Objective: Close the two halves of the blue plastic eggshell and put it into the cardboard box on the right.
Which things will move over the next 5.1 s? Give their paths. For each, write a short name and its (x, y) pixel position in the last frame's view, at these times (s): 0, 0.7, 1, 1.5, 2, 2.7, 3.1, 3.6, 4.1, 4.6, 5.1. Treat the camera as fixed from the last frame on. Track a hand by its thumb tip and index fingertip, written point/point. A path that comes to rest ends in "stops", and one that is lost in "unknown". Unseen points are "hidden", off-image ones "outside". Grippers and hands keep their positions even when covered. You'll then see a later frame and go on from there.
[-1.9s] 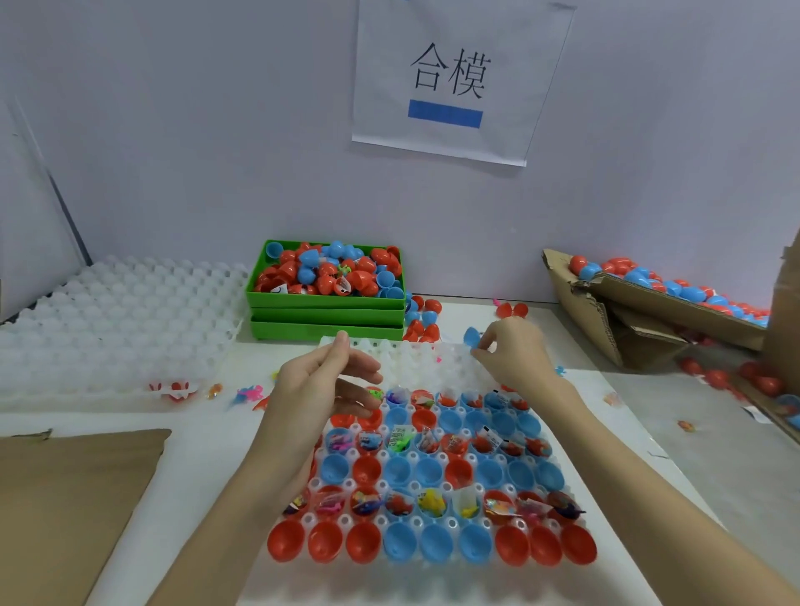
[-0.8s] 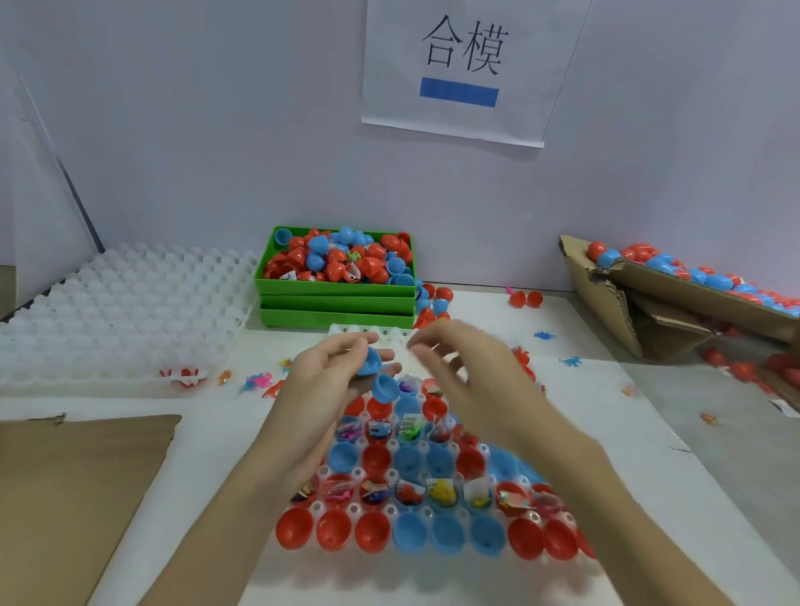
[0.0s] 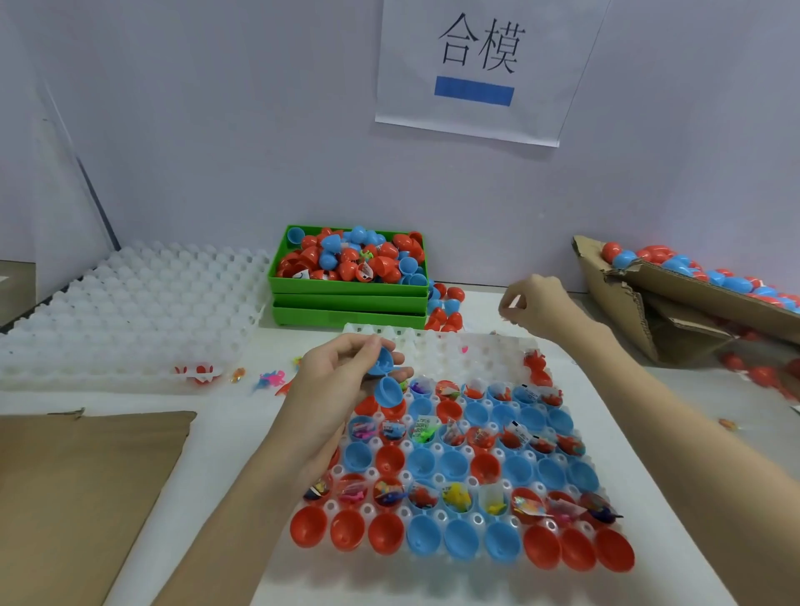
blue plastic eggshell: (384, 377) (378, 376) (385, 376) (390, 383) (392, 380) (390, 380) (393, 379) (370, 357) (394, 330) (399, 329) (401, 329)
small white paper slip: hidden (482, 316) (409, 350) (403, 364) (393, 350) (386, 354) (388, 351) (375, 337) (373, 324) hidden hidden
left hand: (372, 342)/(391, 348) (372, 339)/(400, 351) (375, 336)/(404, 344) (386, 352)/(410, 339) (412, 359)/(416, 339) (385, 377)/(412, 345) (389, 361)/(414, 341) (372, 340)/(385, 327) (382, 328)/(380, 309) (389, 333)/(391, 315) (382, 340)/(396, 315)
right hand: (505, 310)/(504, 306) (477, 309)/(480, 302) (402, 339)/(408, 331) (410, 350)/(388, 338) (417, 350)/(404, 344) (411, 365)/(390, 361) (412, 355)/(400, 352) (392, 360)/(395, 329) (402, 334)/(398, 316) (416, 326)/(407, 307) (407, 337)/(398, 305)

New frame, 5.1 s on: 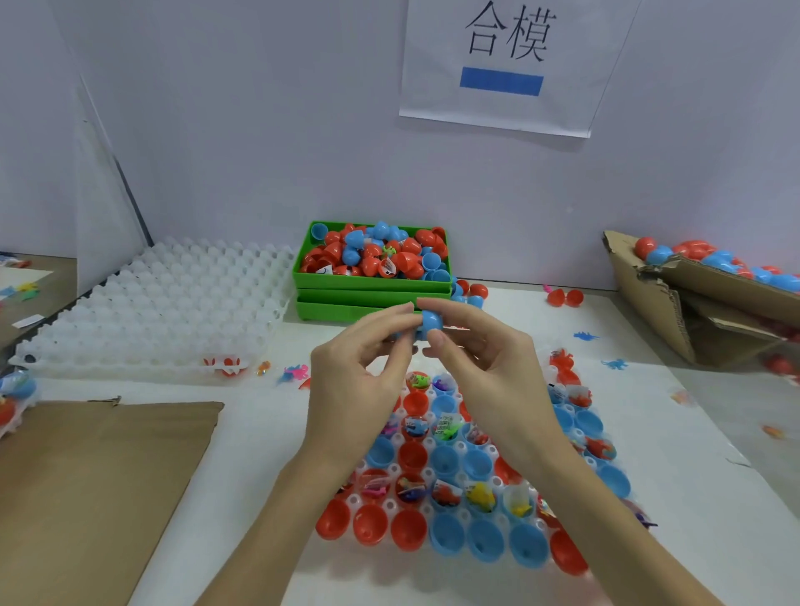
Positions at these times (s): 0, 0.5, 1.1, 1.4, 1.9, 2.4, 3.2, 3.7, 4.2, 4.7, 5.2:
blue plastic eggshell: (425, 325) (423, 322) (425, 327) (426, 327) (426, 321) (418, 326) (409, 334) (399, 335) stops
left hand: (406, 335)/(420, 310) (422, 344)/(415, 299) (429, 342)/(416, 308) (427, 343)/(416, 307) (427, 340)/(415, 289) (418, 342)/(409, 300) (430, 345)/(418, 296) (416, 347)/(395, 315) (405, 351)/(390, 323) (419, 349)/(394, 322) (422, 350)/(397, 330)
right hand: (431, 333)/(422, 300) (437, 332)/(427, 298) (442, 338)/(431, 308) (441, 337)/(431, 305) (440, 321)/(431, 304) (438, 322)/(425, 307) (422, 327)/(402, 329) (413, 339)/(405, 328) (406, 357)/(410, 324) (404, 357)/(414, 325) (411, 353)/(410, 325)

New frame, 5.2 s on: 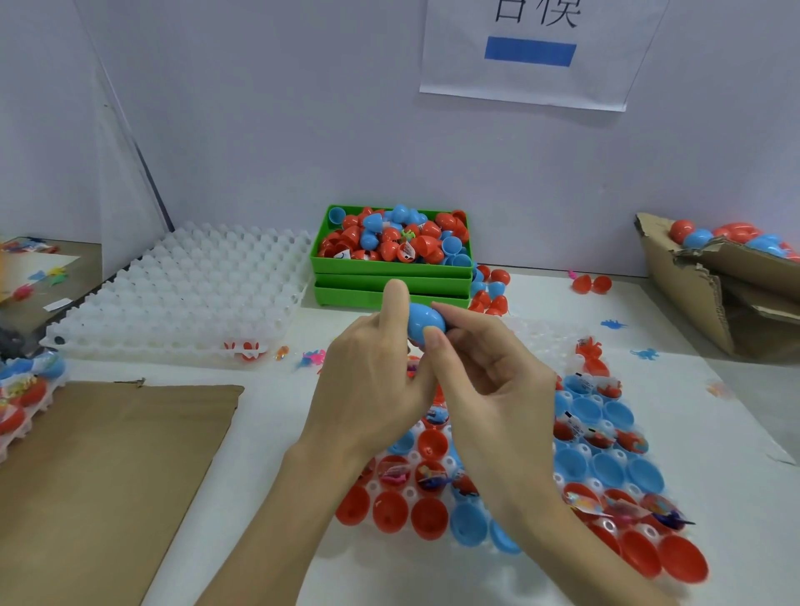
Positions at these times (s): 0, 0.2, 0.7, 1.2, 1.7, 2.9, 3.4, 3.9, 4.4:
blue plastic eggshell: (425, 325) (422, 325) (404, 316) (418, 337) (429, 319) (448, 298) (449, 302) (447, 304) (444, 294)
left hand: (444, 335)/(418, 314) (433, 339)/(415, 318) (443, 310)/(417, 278) (453, 329)/(415, 329) (454, 322)/(429, 290) (447, 322)/(431, 278) (444, 317)/(426, 271) (445, 321)/(428, 275) (448, 318)/(430, 260)
right hand: (433, 338)/(433, 309) (428, 343)/(430, 310) (447, 309)/(408, 303) (429, 332)/(400, 329) (450, 314)/(429, 288) (457, 317)/(464, 286) (464, 313)/(466, 291) (464, 316)/(465, 295) (459, 307)/(436, 270)

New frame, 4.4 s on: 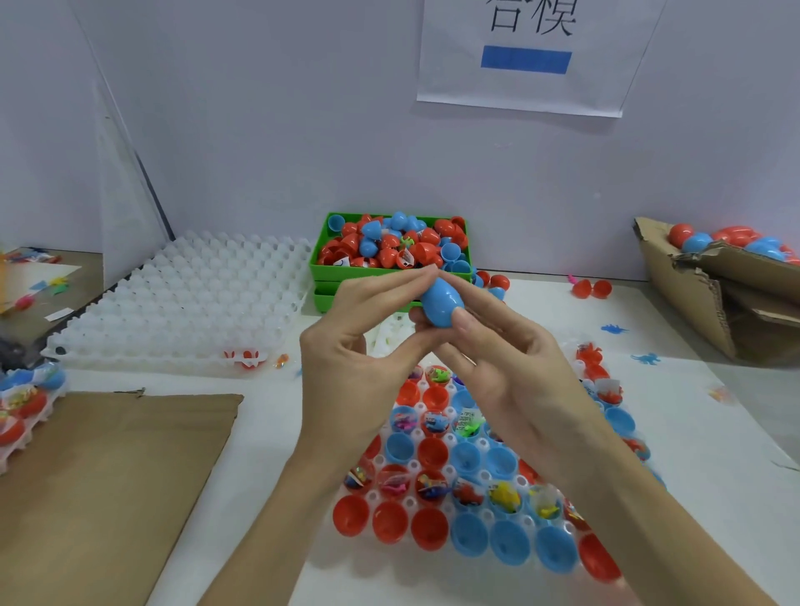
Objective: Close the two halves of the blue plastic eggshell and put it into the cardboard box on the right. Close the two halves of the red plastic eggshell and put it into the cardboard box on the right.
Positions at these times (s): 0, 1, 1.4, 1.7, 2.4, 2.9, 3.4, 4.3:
blue plastic eggshell: (441, 302) (447, 312) (454, 309) (456, 315) (451, 324) (463, 317) hidden hidden
left hand: (446, 326)/(428, 269) (455, 321)/(452, 283) (432, 304)/(452, 278) (437, 312)/(450, 295) (426, 300)/(469, 316) (420, 294)/(462, 315) (382, 287)/(436, 326) (393, 293)/(437, 335)
right hand: (456, 315)/(434, 278) (465, 316)/(420, 310) (437, 333)/(465, 283) (455, 327)/(471, 275) (437, 343)/(452, 283) (451, 331)/(460, 289) (695, 231)/(626, 246) (617, 377)/(601, 370)

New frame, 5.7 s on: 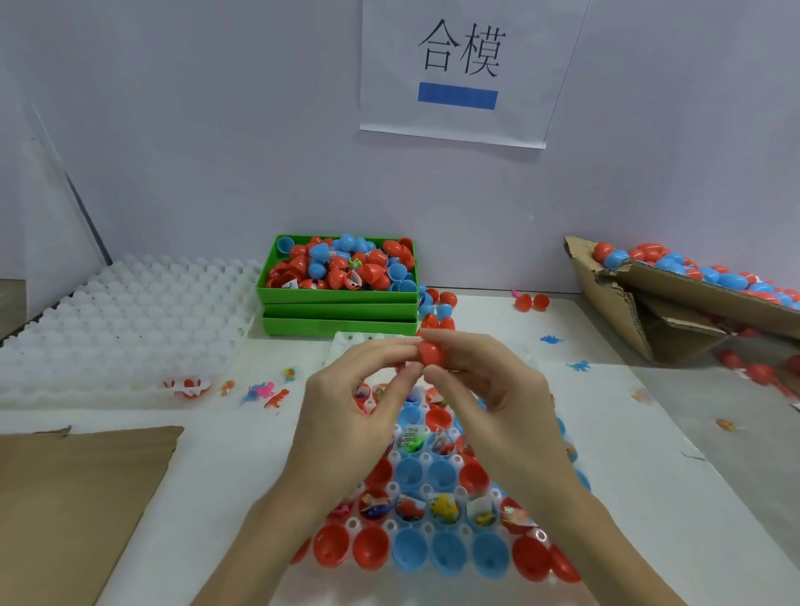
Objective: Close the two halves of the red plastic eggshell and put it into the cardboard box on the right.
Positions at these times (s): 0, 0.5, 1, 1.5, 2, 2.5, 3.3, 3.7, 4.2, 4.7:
red plastic eggshell: (429, 355) (420, 359) (411, 362) (417, 355) (425, 354) (420, 355) (419, 359) (423, 369) (437, 343) (430, 353)
left hand: (417, 365)/(423, 341) (411, 362)/(408, 347) (410, 369)/(409, 347) (408, 364)/(415, 333) (439, 386)/(416, 319) (430, 372)/(425, 324) (442, 378)/(429, 319) (445, 382)/(427, 338) (456, 410)/(391, 285) (453, 402)/(413, 374)
right hand: (432, 372)/(428, 332) (422, 374)/(423, 343) (418, 378)/(420, 345) (421, 369)/(426, 338) (431, 360)/(428, 345) (439, 352)/(392, 355) (433, 355)/(391, 356) (434, 381)/(400, 367) (458, 342)/(409, 344) (445, 344)/(404, 353)

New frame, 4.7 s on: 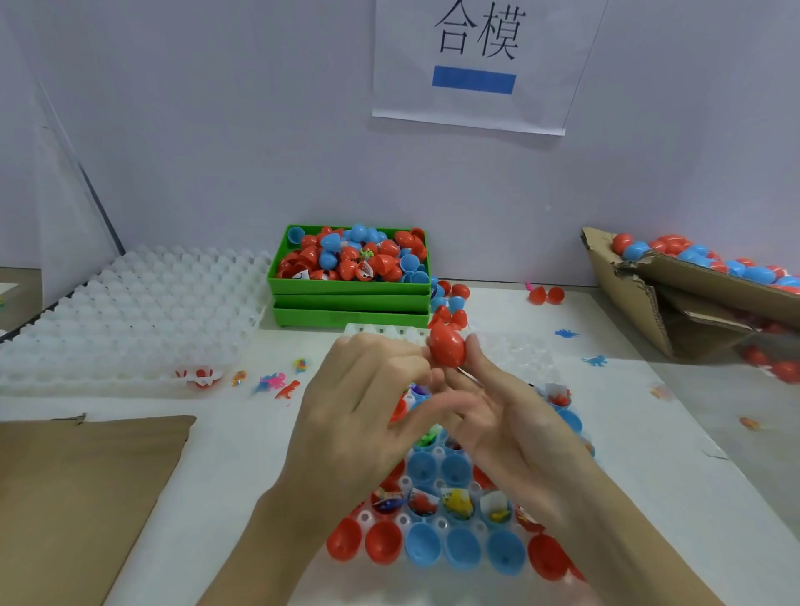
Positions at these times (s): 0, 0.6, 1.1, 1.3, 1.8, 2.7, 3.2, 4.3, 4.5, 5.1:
red plastic eggshell with purple toy: hidden hidden hidden hidden (366, 399) (434, 360) (429, 363) (438, 343) (435, 343) (434, 349)
left hand: (470, 397)/(429, 367) (453, 382)/(409, 381) (460, 408)/(412, 392) (418, 364)/(389, 356) (379, 368)/(352, 376) (429, 369)/(406, 368) (444, 399)/(373, 369) (433, 361)/(423, 313) (424, 351)/(424, 313) (418, 359)/(424, 344)
right hand: (461, 337)/(418, 345) (431, 284)/(426, 246) (451, 379)/(433, 376) (446, 393)/(427, 392) (424, 398)/(403, 397) (442, 363)/(431, 341) (441, 370)/(426, 336) (458, 365)/(444, 308) (448, 371)/(444, 317) (446, 370)/(442, 329)

